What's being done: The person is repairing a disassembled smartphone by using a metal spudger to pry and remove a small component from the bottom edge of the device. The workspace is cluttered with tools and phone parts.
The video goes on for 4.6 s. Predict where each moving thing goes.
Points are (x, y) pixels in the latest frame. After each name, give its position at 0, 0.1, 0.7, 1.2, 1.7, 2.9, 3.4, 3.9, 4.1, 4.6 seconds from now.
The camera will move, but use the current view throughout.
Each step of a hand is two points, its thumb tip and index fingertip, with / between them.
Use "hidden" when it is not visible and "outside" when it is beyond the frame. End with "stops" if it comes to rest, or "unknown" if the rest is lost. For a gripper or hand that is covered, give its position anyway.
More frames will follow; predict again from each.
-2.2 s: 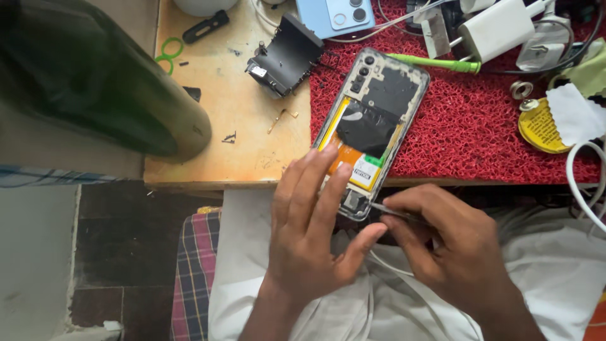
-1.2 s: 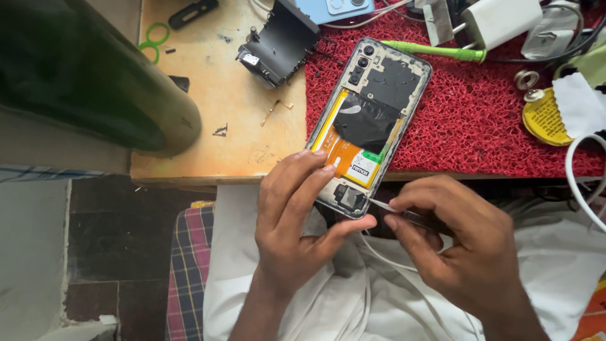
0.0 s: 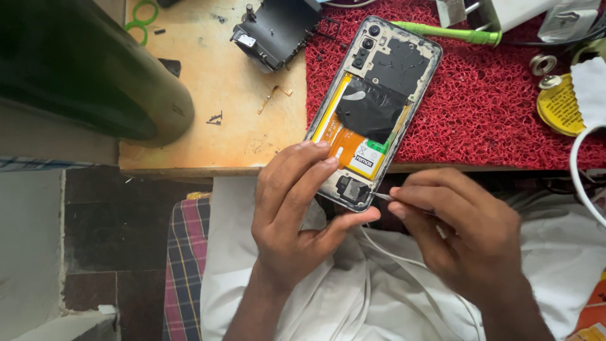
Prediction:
right hand: (392, 209)/(401, 196) (396, 208)/(403, 193) (405, 202)/(402, 191) (397, 197)/(398, 183) (389, 202)/(392, 188) (394, 196)/(403, 188) (388, 203)/(398, 188) (392, 203)/(396, 189) (388, 205)/(405, 189) (391, 204)/(399, 192)

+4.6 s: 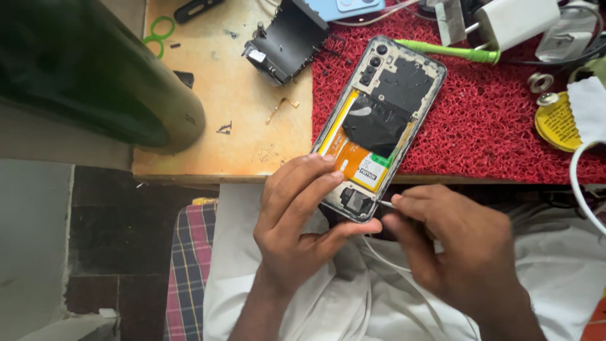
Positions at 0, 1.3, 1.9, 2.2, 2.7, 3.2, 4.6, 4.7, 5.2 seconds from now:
metal tweezers (prying tool): (391, 206) (393, 205) (390, 204) (404, 209) (396, 202) (388, 202) (406, 204) (392, 202) (387, 204)
right hand: (395, 214)/(403, 203) (404, 212)/(400, 195) (396, 211)/(386, 203) (394, 214)/(397, 201) (403, 207)/(403, 191) (407, 204)/(399, 193) (393, 211)/(399, 197) (392, 206)/(401, 196) (391, 210)/(395, 196)

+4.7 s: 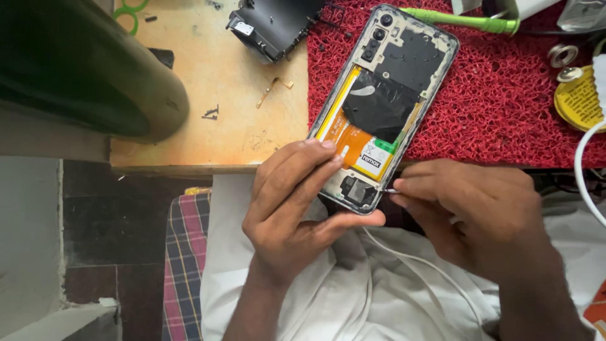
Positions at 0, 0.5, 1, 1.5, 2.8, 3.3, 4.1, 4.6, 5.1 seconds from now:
metal tweezers (prying tool): (396, 191) (390, 192) (415, 194) (396, 194) (407, 196) (396, 198) (407, 194) (396, 191) (392, 193)
right hand: (396, 195)/(406, 185) (394, 199)/(399, 184) (404, 199)/(409, 179) (409, 196)/(405, 187) (397, 207)/(403, 189) (396, 210)/(405, 190) (395, 207)/(401, 189) stops

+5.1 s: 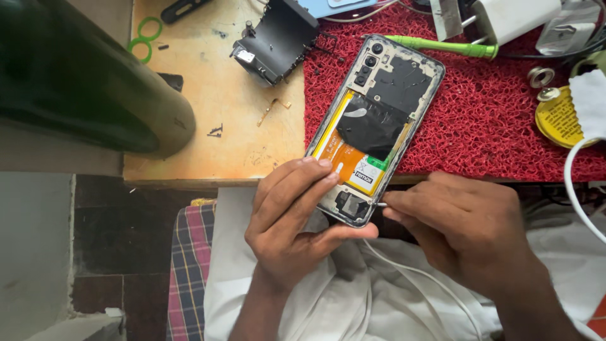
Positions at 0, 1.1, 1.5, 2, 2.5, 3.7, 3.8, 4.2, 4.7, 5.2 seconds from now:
disassembled smartphone: (373, 131) (370, 137) (369, 133) (371, 133) (369, 129) (364, 124) (365, 127) (358, 132) stops
metal tweezers (prying tool): (384, 206) (399, 213) (383, 209) (386, 210) (388, 207) (430, 198) (436, 204) (436, 191) (393, 239) (385, 243)
flat metal razor blade: (447, 19) (447, 19) (447, 19) (447, 19) (447, 19) (447, 19) (447, 19) (447, 19) outside (443, 138)
left hand: (372, 232)/(332, 178) (370, 237)/(331, 181) (371, 235)/(330, 178) (373, 234)/(331, 177) (371, 230)/(330, 176) (377, 222)/(336, 175) (378, 223)/(345, 177) (405, 253)/(376, 205) (396, 255)/(413, 242) (389, 256)/(411, 228)
right hand: (389, 215)/(391, 197) (384, 222)/(393, 201) (387, 214)/(390, 198) (389, 215)/(396, 205) (390, 213)/(395, 199) (418, 206)/(424, 176) (415, 205)/(423, 185) (458, 217)/(455, 193) (482, 25)/(446, 1) (496, 79)/(505, 52)

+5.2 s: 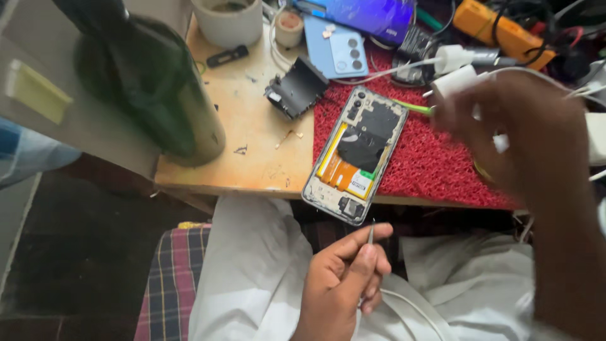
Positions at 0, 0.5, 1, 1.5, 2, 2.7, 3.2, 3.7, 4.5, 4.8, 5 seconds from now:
disassembled smartphone: (356, 156) (356, 156) (356, 156) (356, 156) (356, 156) (356, 156) (361, 144) (353, 150) (360, 153) stops
metal tweezers (prying tool): (370, 241) (394, 250) (395, 246) (384, 278) (402, 256) (390, 266) (431, 152) (426, 165) (412, 177) (409, 184) (407, 185)
flat metal razor blade: (410, 151) (402, 250) (494, 220) (415, 263) (441, 141) (424, 146) stops
left hand: (374, 249)/(389, 231) (406, 262)/(404, 238) (394, 256)/(402, 243) (413, 279)/(411, 261) (404, 268)/(414, 261) (398, 269)/(391, 254) (394, 217)/(347, 150) (344, 203)/(342, 150) (346, 207)/(341, 156) stops
right hand: (444, 120)/(448, 104) (409, 249)/(414, 249) (470, 246)/(483, 243) (420, 281)/(425, 267) (450, 150)/(453, 147) (379, 296)/(379, 266) (448, 156)/(444, 134) (452, 175)/(416, 159) (432, 187)/(407, 164) (432, 189)/(402, 171) (431, 193)/(403, 173)

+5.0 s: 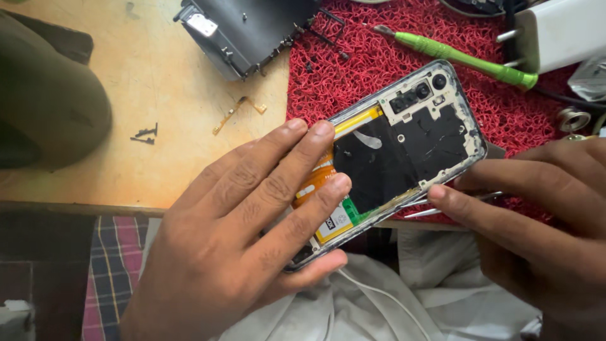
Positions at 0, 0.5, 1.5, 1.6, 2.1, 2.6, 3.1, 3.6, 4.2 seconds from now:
metal tweezers (prying tool): (437, 205) (439, 206) (436, 210) (436, 210) (428, 212) (424, 211) (430, 211) (416, 206) (403, 223)
right hand: (472, 217)/(436, 191) (460, 208)/(452, 186) (458, 211)/(451, 196) (465, 215)/(453, 199) (449, 234)/(448, 203) (441, 228)/(440, 205) (471, 242)/(436, 200) (430, 236)/(432, 208) (404, 236)/(416, 217)

